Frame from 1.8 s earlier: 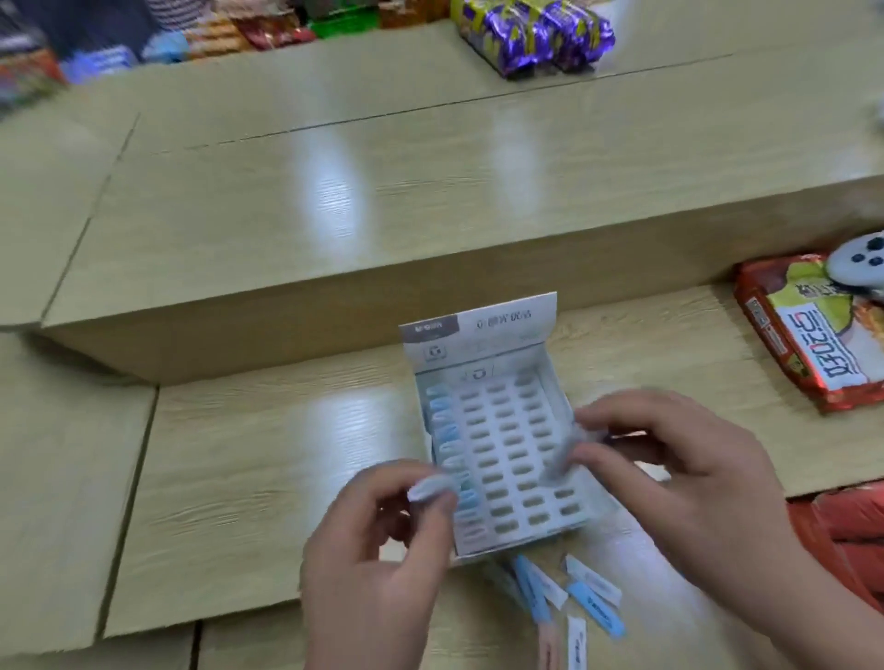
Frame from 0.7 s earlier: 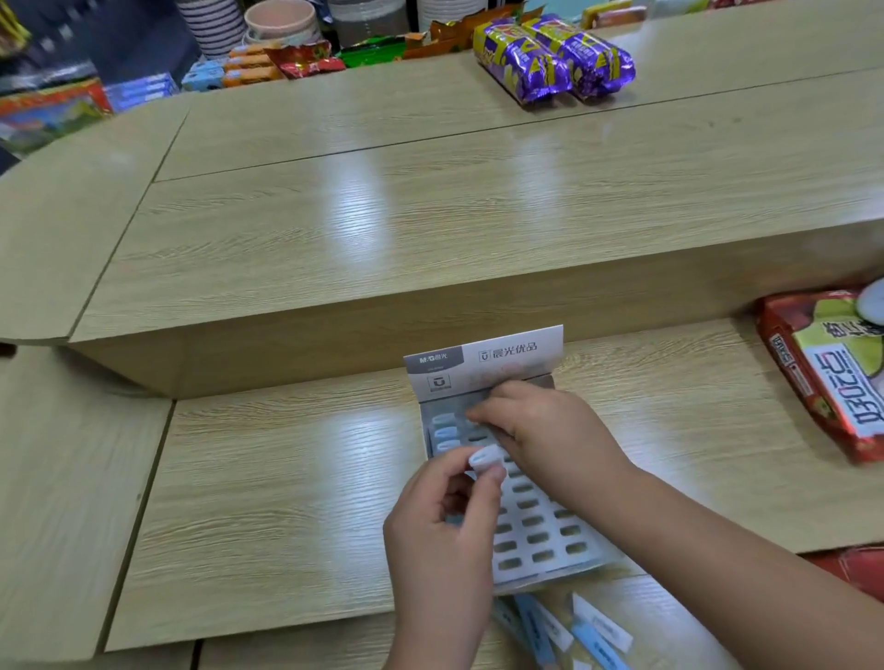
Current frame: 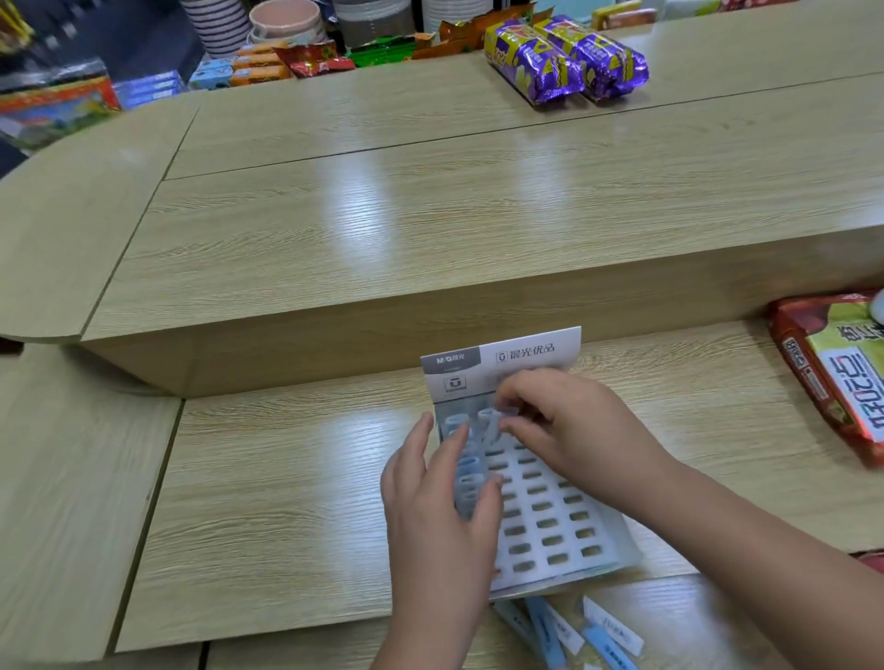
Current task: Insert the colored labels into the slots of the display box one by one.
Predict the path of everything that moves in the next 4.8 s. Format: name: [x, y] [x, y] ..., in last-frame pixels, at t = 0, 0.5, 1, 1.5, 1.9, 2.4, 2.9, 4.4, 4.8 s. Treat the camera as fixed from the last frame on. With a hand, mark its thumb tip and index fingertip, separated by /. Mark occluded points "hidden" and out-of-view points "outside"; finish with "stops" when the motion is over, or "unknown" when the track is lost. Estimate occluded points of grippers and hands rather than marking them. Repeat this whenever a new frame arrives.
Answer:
pink label: outside outside outside outside outside outside [470, 456] [501, 454] [493, 469]
white label: outside outside outside outside outside [726, 589] [506, 429] [491, 446] [491, 446]
left hand: [497, 474]/[474, 423] [497, 477]/[478, 421] [458, 628]/[471, 602] outside outside outside/[644, 665] [482, 459]/[482, 457] [462, 475]/[464, 441] [461, 474]/[457, 432]
right hand: [502, 423]/[499, 410] [508, 429]/[513, 428] [686, 545]/[652, 519] outside outside [766, 619]/[761, 598] [525, 436]/[526, 417] [512, 456]/[503, 444] [514, 476]/[501, 457]

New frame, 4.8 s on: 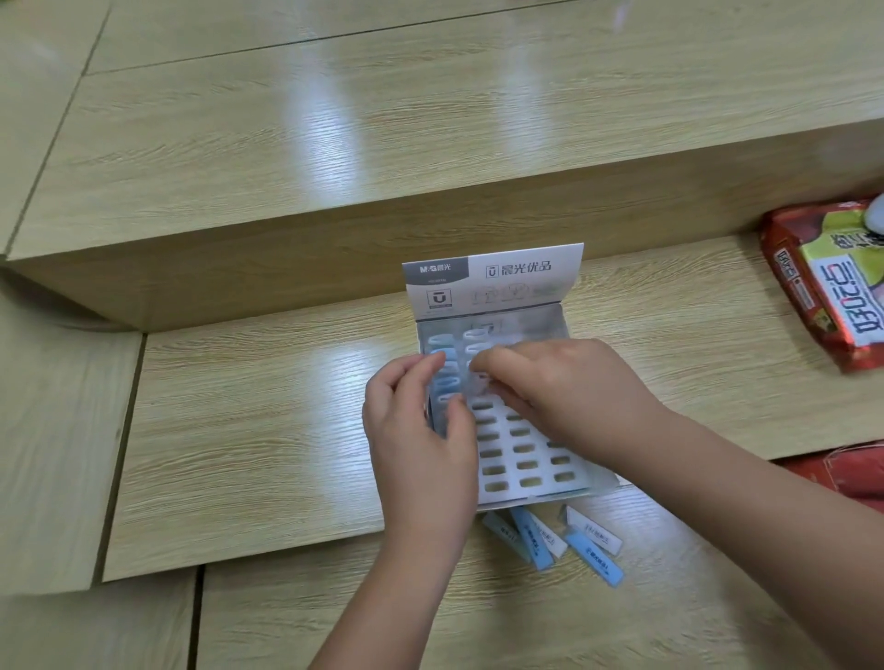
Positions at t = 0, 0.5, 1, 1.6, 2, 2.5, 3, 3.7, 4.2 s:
green label: [504, 533] [504, 533] [516, 543] [511, 547] [533, 562] [496, 394] [438, 361] [450, 369] [461, 376]
blue label: [530, 537] [530, 537] [533, 530] [562, 533] [610, 542] [580, 404] [489, 381] [489, 384] [489, 397]
left hand: [450, 391]/[445, 349] [426, 428]/[433, 398] [506, 557]/[511, 525] [505, 552]/[506, 539] [536, 580]/[546, 558] [506, 409]/[516, 403] [440, 374]/[454, 360] [454, 384]/[469, 365] [461, 390]/[476, 368]
right hand: [504, 394]/[490, 374] [579, 384]/[561, 368] [540, 558]/[543, 530] [561, 539]/[559, 517] [606, 566]/[605, 535] [571, 396]/[584, 373] [487, 385]/[491, 371] [496, 388]/[502, 379] [513, 425]/[488, 394]

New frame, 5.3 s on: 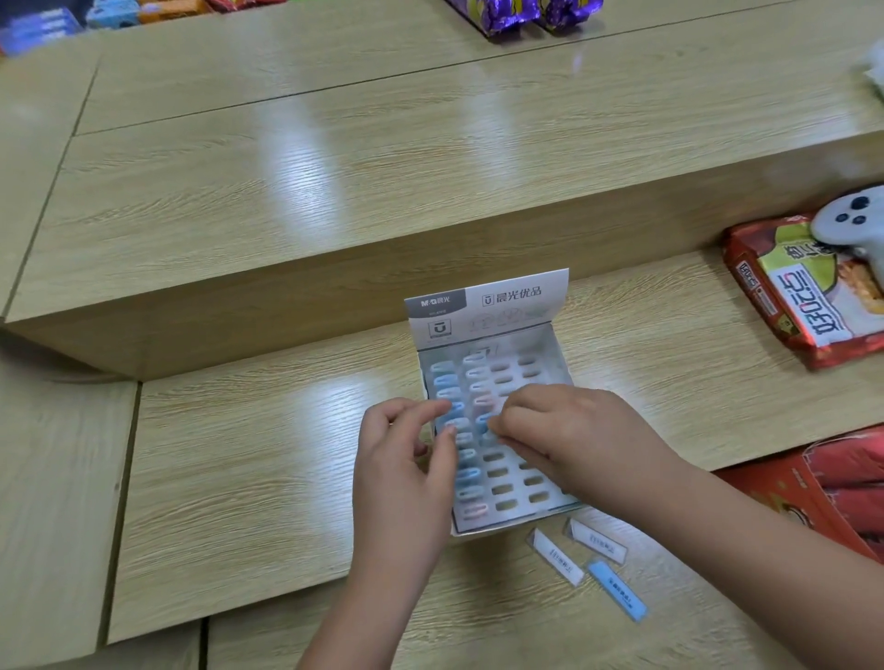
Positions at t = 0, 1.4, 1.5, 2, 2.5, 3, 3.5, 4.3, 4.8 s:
white label: [557, 557] [556, 560] [550, 564] [562, 613] [452, 422] [464, 431] [469, 434] [502, 456] [503, 460]
white label: [597, 540] [577, 530] [576, 533] [637, 538] [506, 419] [497, 435] [494, 442] stops
left hand: [449, 426]/[453, 402] [550, 541]/[522, 542] [547, 545]/[528, 545] [585, 636]/[573, 634] [458, 427]/[458, 423] [468, 437]/[472, 430] [475, 446]/[478, 432] [461, 454]/[462, 428] [458, 474]/[457, 448]
right hand: [514, 443]/[507, 435] [577, 531]/[586, 512] [579, 534]/[584, 516] [636, 550]/[622, 523] [508, 429]/[501, 414] [503, 442]/[504, 432] [511, 458]/[502, 450] [518, 453]/[513, 439] [591, 478]/[567, 466]

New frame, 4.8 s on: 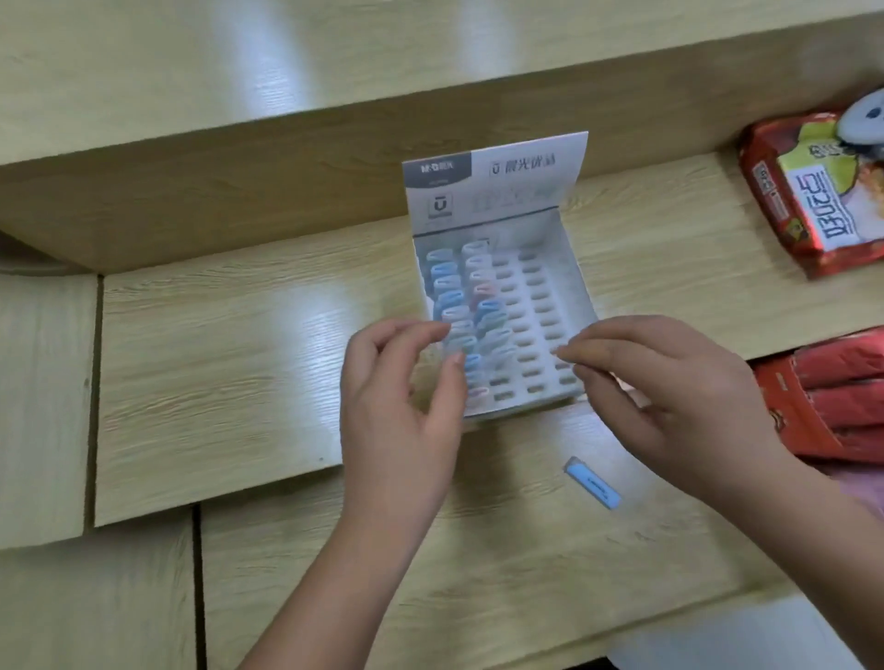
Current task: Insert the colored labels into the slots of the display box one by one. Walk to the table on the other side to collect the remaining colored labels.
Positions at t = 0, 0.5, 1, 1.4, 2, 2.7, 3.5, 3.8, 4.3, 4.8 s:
blue label: [591, 482] [595, 483] [616, 479] [653, 371] [532, 307] [520, 357] [500, 370] [497, 372] hidden hidden
left hand: [453, 355]/[453, 329] [566, 495]/[570, 479] [560, 486]/[584, 464] [481, 412]/[464, 364] [480, 407]/[472, 363] [476, 404]/[470, 362] [481, 404]/[472, 362] [467, 419]/[451, 371] outside outside
right hand: [591, 358]/[567, 348] [599, 508]/[612, 473] [626, 490]/[631, 485] [669, 391]/[678, 367] [557, 321]/[502, 265] [518, 363]/[506, 325] [521, 381]/[501, 362] [532, 410]/[517, 362] outside outside

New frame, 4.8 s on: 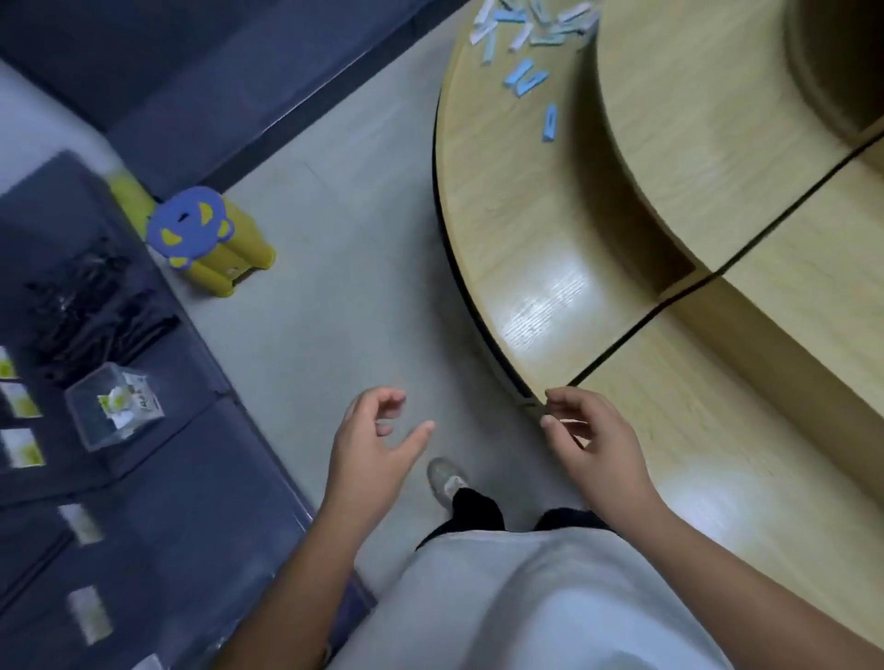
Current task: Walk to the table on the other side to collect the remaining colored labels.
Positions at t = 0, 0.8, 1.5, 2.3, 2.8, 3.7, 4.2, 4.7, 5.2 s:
pink label: hidden [609, 2] [609, 2] [609, 2] [609, 2] [593, 7] [582, 32] stops
white label: hidden [579, 14] [579, 14] [579, 14] [579, 14] [557, 87] [546, 121] [534, 121] [526, 157]
green label: hidden [592, 39] [592, 39] [592, 39] [592, 39] hidden hidden [564, 38] [560, 55]
green label: hidden [495, 50] [495, 50] [495, 50] [495, 50] [495, 50] [495, 50] [504, 28] [513, 5]
left hand: [429, 427]/[407, 402] [263, 129]/[252, 100] outside outside outside outside [582, 3]/outside outside outside/[558, 1]
right hand: [547, 421]/[543, 397] [372, 121]/[373, 97] outside outside outside [590, 5]/[599, 30] [571, 33]/[585, 54] outside/[570, 15] [495, 16]/[540, 32]

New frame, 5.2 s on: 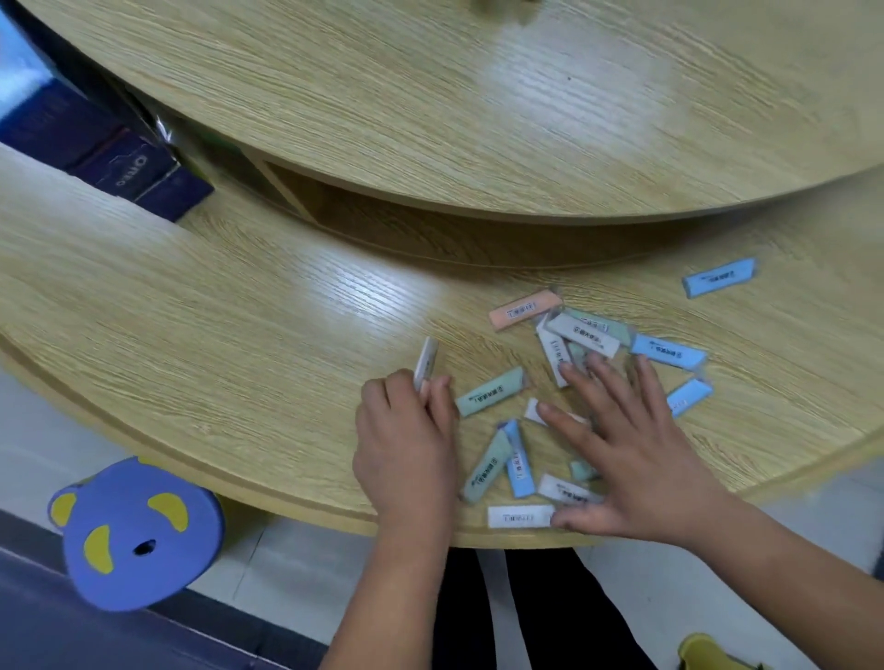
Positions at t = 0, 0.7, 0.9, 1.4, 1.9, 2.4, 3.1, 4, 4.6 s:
blue label: [415, 419] [511, 374] [508, 368] [503, 336] [519, 317] [515, 329] [515, 329] [521, 315] [539, 322]
pink label: hidden [494, 359] [479, 350] [474, 335] [493, 324] [499, 325] [484, 330] [482, 347] [481, 356]
white label: [425, 363] [522, 296] stops
white label: [583, 333] [611, 304] [589, 299] hidden hidden hidden hidden hidden hidden
white label: [554, 351] [554, 351] [569, 337] hidden hidden hidden hidden hidden hidden
green label: [602, 326] [636, 286] [607, 283] hidden hidden hidden hidden hidden hidden
green label: [490, 391] [490, 391] [490, 391] [559, 358] [548, 347] [540, 347] hidden hidden hidden
white label: [546, 413] [581, 376] [581, 376] [569, 374] [560, 362] hidden hidden hidden hidden
green label: [486, 466] [533, 419] [536, 418] [529, 412] [522, 403] [512, 392] [486, 413] [482, 390] hidden
blue label: [518, 459] [536, 454] [532, 456] [521, 418] [533, 397] [534, 404] [529, 404] hidden hidden
white label: [521, 517] [544, 518] [551, 518] [522, 518] stops
white label: [569, 492] [575, 431] [575, 431] [558, 421] [559, 417] [559, 417] [559, 417] hidden hidden
green label: [584, 470] [633, 389] [634, 386] [632, 423] [632, 423] [632, 423] hidden hidden hidden
bunch of green and white labels: hidden hidden hidden [566, 361] [554, 352] [540, 347] [422, 380] [425, 368] [431, 367]
left hand: [443, 376]/[416, 397] [600, 488]/[517, 362] [585, 488]/[527, 366] [544, 439]/[516, 372] [572, 391]/[504, 320] [605, 382]/[492, 291] [425, 331]/[434, 322] [389, 298]/[451, 315] [384, 303]/[438, 296]
right hand: [545, 504]/[541, 394] [595, 394]/[638, 293] [566, 401]/[596, 300] [550, 380]/[561, 324] [560, 362]/[554, 315] [530, 357]/[526, 320] [518, 375]/[539, 305] [482, 405]/[485, 357] [500, 363]/[499, 345]

